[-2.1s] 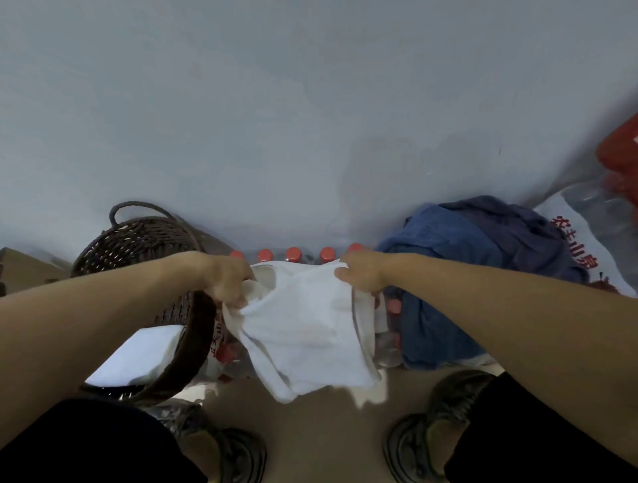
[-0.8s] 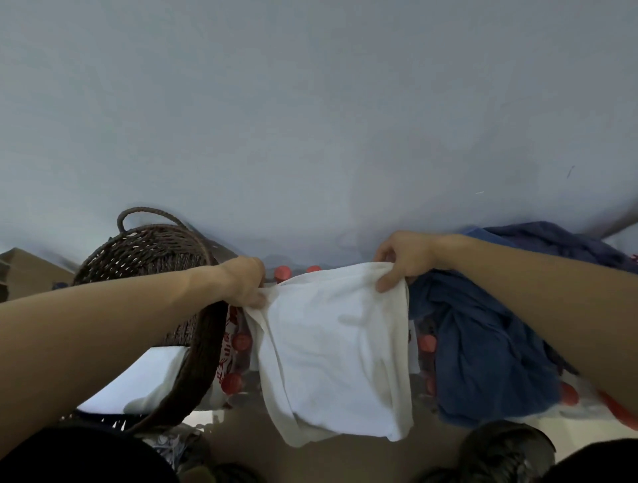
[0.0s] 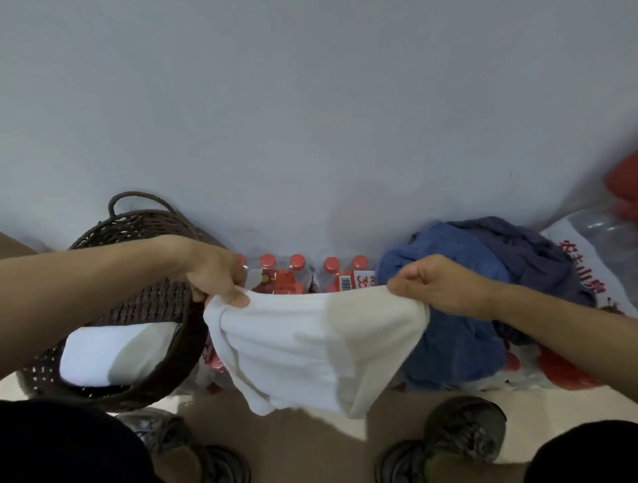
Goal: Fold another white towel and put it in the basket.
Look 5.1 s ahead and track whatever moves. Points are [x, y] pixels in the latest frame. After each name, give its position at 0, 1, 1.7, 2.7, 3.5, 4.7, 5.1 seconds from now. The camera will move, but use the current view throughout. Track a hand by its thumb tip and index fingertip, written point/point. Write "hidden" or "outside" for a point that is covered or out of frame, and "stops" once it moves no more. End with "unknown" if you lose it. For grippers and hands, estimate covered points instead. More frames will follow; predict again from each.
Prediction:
white towel: [314, 344] [315, 336] [314, 321] [308, 336] [308, 335] [303, 331] [304, 325]
left hand: [245, 304]/[232, 304] [253, 273]/[256, 276] [263, 258]/[257, 240] [272, 389]/[263, 388] [255, 386]/[240, 391] [226, 385]/[227, 404] [234, 395]/[234, 391]
right hand: [387, 286]/[403, 306] [388, 268]/[384, 276] [367, 282]/[360, 239] [238, 296]/[243, 273] [235, 295]/[243, 273] [253, 257]/[260, 244] [251, 253]/[249, 251]

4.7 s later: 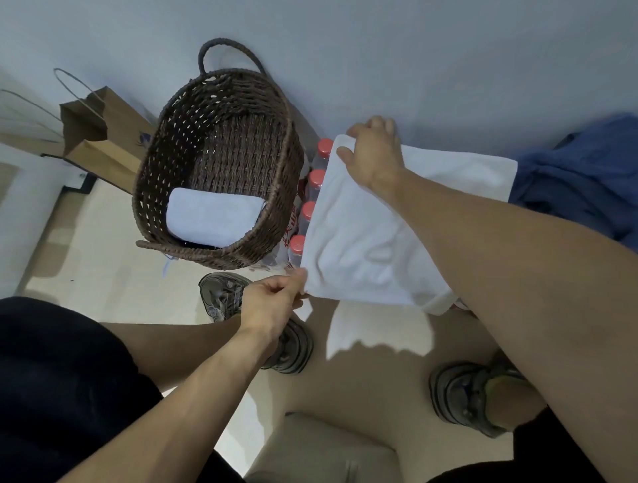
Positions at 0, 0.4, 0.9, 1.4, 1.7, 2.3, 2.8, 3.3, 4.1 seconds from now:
white towel: [389, 234] [391, 228] [389, 230] [397, 227] [394, 229] [392, 227] [394, 230] [401, 228] [409, 229]
left hand: [305, 268]/[304, 285] [311, 279]/[311, 275] [302, 271]/[301, 273] [315, 272]/[304, 286] [384, 211]/[396, 186] [453, 218]/[479, 174] [456, 217]/[483, 154] [455, 216]/[483, 154] [348, 285]/[360, 249]
right hand: [344, 144]/[353, 130] [343, 138]/[341, 136] [332, 136]/[322, 139] [385, 167]/[391, 156] [492, 240]/[515, 238] [461, 291]/[466, 291] [463, 295]/[473, 310] [479, 315]/[484, 295] [472, 318]/[492, 313]

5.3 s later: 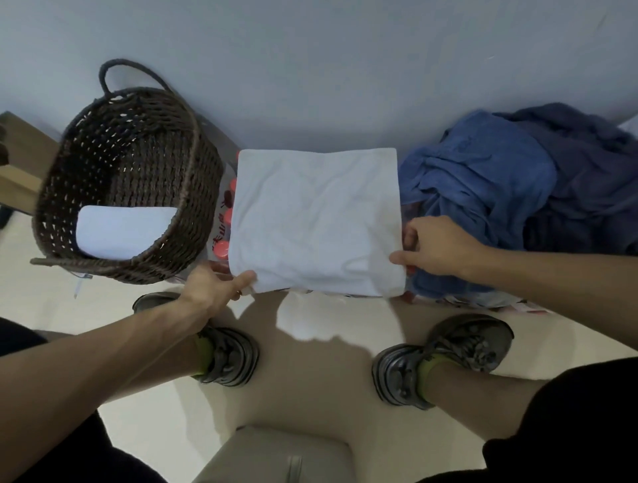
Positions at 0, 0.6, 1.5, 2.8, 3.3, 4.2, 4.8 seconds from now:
white towel: [317, 221] [311, 232] [312, 224] [309, 141] [311, 99] [317, 73] [320, 229]
left hand: [256, 272]/[236, 274] [240, 295]/[231, 292] [206, 259]/[229, 228] [227, 23]/[231, 67] outside/[185, 19] [182, 29]/[177, 68] [242, 225]/[223, 234]
right hand: [389, 257]/[412, 254] [384, 246]/[399, 248] [412, 252]/[404, 245] [381, 150]/[384, 166] [464, 36]/[434, 67] [485, 26]/[468, 43] [426, 269]/[429, 277]

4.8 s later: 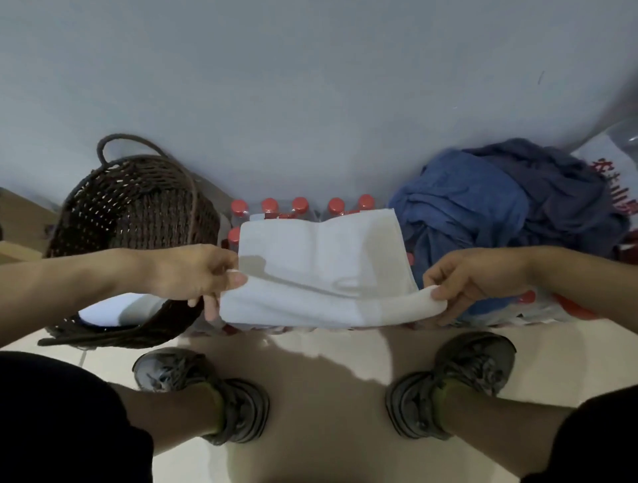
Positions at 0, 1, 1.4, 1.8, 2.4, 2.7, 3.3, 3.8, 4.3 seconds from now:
white towel: [324, 274] [323, 260] [323, 260] [326, 257] [339, 262] [343, 256] [355, 251] [337, 265] [304, 263]
left hand: [248, 278]/[230, 289] [240, 228]/[242, 222] [251, 235]/[259, 223] [258, 240]/[250, 233] [268, 215]/[247, 206] [348, 258]/[337, 224] [361, 255]/[341, 222] [336, 207]/[353, 221] [290, 258]/[282, 256]
right hand: [428, 301]/[433, 310] [389, 214]/[398, 234] [383, 250]/[400, 243] [389, 251]/[384, 244] [407, 242]/[401, 246] [398, 247]/[395, 245] [407, 217]/[413, 219] [322, 241]/[331, 215] [331, 267]/[343, 257]

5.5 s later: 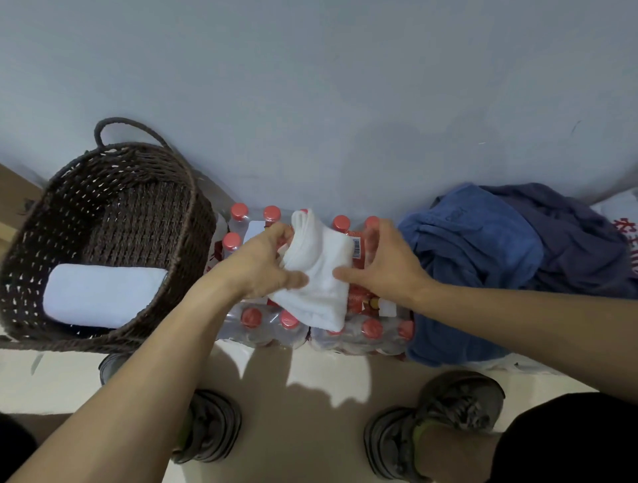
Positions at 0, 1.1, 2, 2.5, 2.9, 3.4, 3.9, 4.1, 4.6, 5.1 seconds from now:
white towel: [315, 271] [380, 294] [366, 285] [368, 286] [357, 279] [355, 285] [360, 277] [363, 276] [378, 271] [394, 268]
left hand: [305, 280]/[296, 248] [331, 234]/[362, 250] [357, 343]/[354, 302] [347, 288]/[335, 283] [328, 265]/[314, 267] [325, 263]/[307, 277] [337, 252]/[326, 282] [346, 253]/[337, 277] [379, 239]/[366, 242] [432, 234]/[416, 231]
right hand: [333, 272]/[362, 243] [390, 261]/[374, 256] [381, 334]/[370, 297] [395, 319]/[393, 287] [384, 277]/[381, 266] [381, 256]/[392, 261] [389, 253]/[396, 263] [390, 252]/[392, 266] [405, 263]/[400, 288] [372, 297]/[360, 238]

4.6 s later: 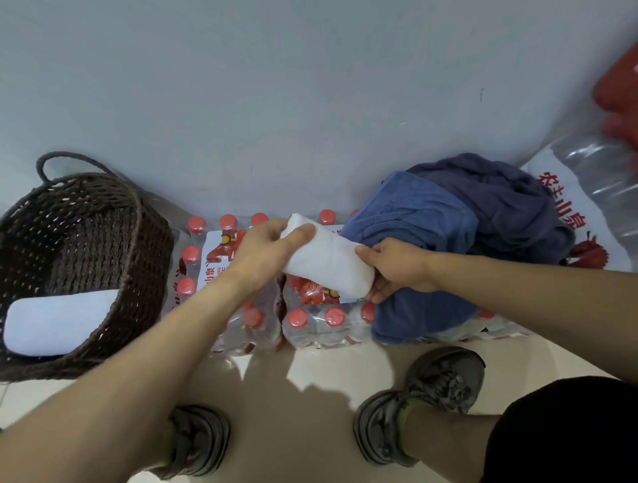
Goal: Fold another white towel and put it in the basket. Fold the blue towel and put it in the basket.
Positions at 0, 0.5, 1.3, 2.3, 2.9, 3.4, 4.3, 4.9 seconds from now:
white towel: [327, 259] [300, 246] [63, 221] [89, 274] [72, 275] hidden hidden hidden
blue towel: [419, 239] [419, 239] [419, 239] [419, 239] [419, 239] [412, 263] [412, 275] [268, 243]
left hand: [314, 227]/[307, 232] [315, 207]/[313, 208] [21, 226]/[44, 211] [63, 265]/[65, 235] [63, 249]/[56, 241] [355, 221]/[350, 210] [415, 223]/[397, 180] [254, 147]/[236, 167]
right hand: [355, 248]/[356, 273] [286, 277]/[273, 225] [66, 217]/[83, 213] [98, 277]/[91, 247] [92, 254]/[85, 241] [395, 210]/[408, 199] [410, 218]/[410, 219] [258, 165]/[253, 199]

